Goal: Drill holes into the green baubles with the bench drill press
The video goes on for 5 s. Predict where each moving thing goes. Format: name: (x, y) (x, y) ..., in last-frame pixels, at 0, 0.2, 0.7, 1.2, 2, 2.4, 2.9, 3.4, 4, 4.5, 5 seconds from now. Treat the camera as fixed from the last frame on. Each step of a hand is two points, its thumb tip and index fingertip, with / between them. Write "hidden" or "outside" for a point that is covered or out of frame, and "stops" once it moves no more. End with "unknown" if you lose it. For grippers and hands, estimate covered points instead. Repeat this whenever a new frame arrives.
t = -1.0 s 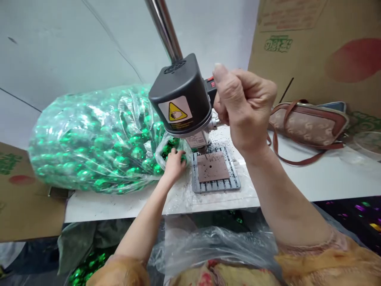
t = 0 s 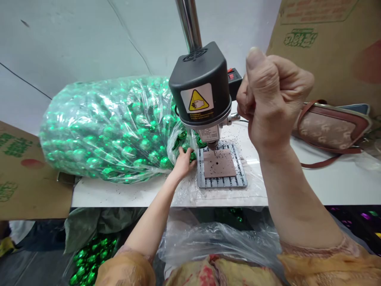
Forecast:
drill press feed lever: (237, 117) (236, 117) (235, 118) (237, 117) (236, 118) (233, 119) (232, 123) (236, 123) (232, 121) (228, 121) (227, 119)
shiny green bauble: (191, 156) (192, 151) (208, 155) (214, 155) (217, 159) (217, 159) (217, 159) (217, 159) (217, 159) (227, 214) hidden
left hand: (194, 160)/(193, 151) (195, 151)/(194, 146) (210, 157)/(206, 146) (217, 160)/(211, 148) (222, 165)/(214, 152) (223, 165)/(214, 153) (223, 166)/(214, 153) (223, 165)/(214, 153) (223, 164)/(214, 153) (235, 235)/(235, 219) (208, 144)/(205, 138)
right hand: (252, 53)/(253, 103) (252, 54)/(253, 104) (253, 50)/(253, 103) (250, 51)/(255, 101) (265, 52)/(253, 100) (248, 80)/(258, 124) (249, 124)/(263, 147) (247, 137)/(265, 153) (238, 107)/(257, 136) (260, 64)/(253, 108) (263, 63)/(256, 109)

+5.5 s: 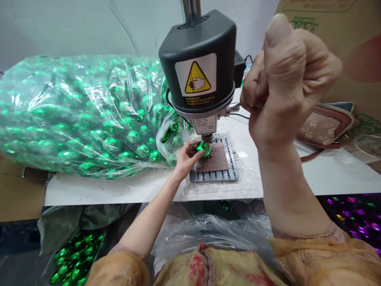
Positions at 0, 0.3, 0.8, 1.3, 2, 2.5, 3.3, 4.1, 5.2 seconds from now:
shiny green bauble: (204, 149) (208, 150) (211, 153) (210, 152) (210, 153) (208, 166) hidden hidden hidden
shiny green bauble: hidden hidden hidden hidden hidden hidden (169, 127) (195, 149) (207, 149)
left hand: (204, 150)/(200, 143) (210, 157)/(204, 145) (217, 160)/(208, 146) (216, 161)/(208, 147) (216, 161)/(208, 147) (216, 170)/(206, 158) (179, 131)/(177, 124) (190, 141)/(192, 137) (207, 149)/(201, 142)

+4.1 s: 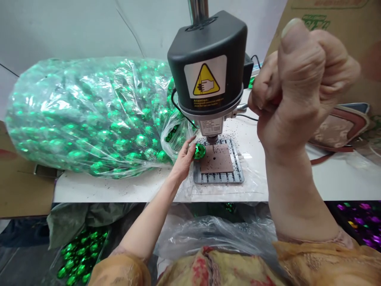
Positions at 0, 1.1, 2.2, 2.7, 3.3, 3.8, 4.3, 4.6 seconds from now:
drill press feed lever: (244, 107) (249, 107) (245, 113) (245, 116) (245, 112) (244, 111) (244, 109) (246, 108)
shiny green bauble: (199, 150) (211, 150) (215, 154) (215, 154) (215, 155) (231, 214) hidden hidden
shiny green bauble: hidden hidden hidden hidden hidden hidden (172, 132) (181, 135)
left hand: (195, 142)/(196, 138) (211, 150)/(206, 143) (219, 161)/(211, 149) (219, 162)/(212, 148) (219, 160)/(211, 148) (236, 233)/(237, 216) (172, 138)/(174, 134) (186, 138)/(181, 129)

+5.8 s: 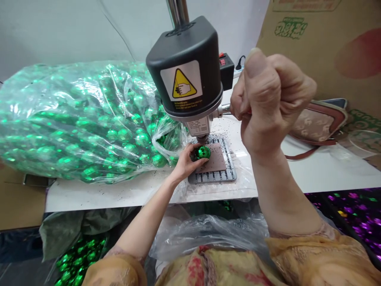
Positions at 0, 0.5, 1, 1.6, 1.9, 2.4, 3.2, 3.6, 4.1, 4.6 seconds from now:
shiny green bauble: (204, 153) (208, 154) (208, 154) (208, 154) (208, 154) (233, 217) hidden hidden hidden hidden
shiny green bauble: hidden hidden hidden hidden hidden hidden hidden (189, 144) (200, 152) (207, 154)
left hand: (207, 158)/(202, 145) (214, 162)/(207, 146) (214, 162)/(205, 146) (214, 162)/(206, 146) (214, 160)/(205, 146) (232, 219)/(233, 202) (166, 140)/(167, 136) (185, 137)/(188, 133) (203, 153)/(199, 144) (211, 159)/(205, 147)
right hand: (253, 52)/(256, 109) (247, 51)/(258, 107) (254, 111)/(257, 139) (235, 137)/(251, 150) (242, 98)/(253, 132) unknown

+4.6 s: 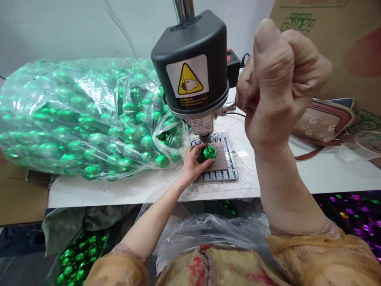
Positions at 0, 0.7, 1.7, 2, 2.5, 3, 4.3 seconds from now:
shiny green bauble: (209, 153) (210, 153) (210, 153) (221, 189) hidden hidden hidden
shiny green bauble: hidden hidden hidden hidden hidden (176, 137) (209, 153)
left hand: (213, 158)/(207, 146) (214, 159)/(207, 146) (214, 158)/(207, 145) (231, 196)/(221, 179) (167, 147)/(173, 146) (179, 140)/(178, 132) (214, 160)/(206, 146)

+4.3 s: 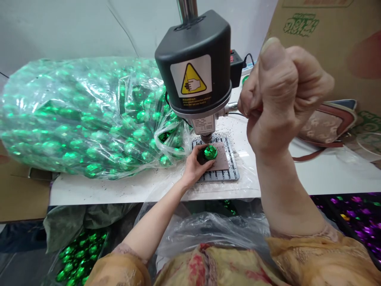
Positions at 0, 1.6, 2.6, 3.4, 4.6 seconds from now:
shiny green bauble: hidden hidden hidden (186, 145) (207, 149)
left hand: (215, 159)/(207, 146) (215, 159)/(207, 147) (184, 156)/(192, 148) (187, 147)/(190, 146) (208, 153)/(203, 142)

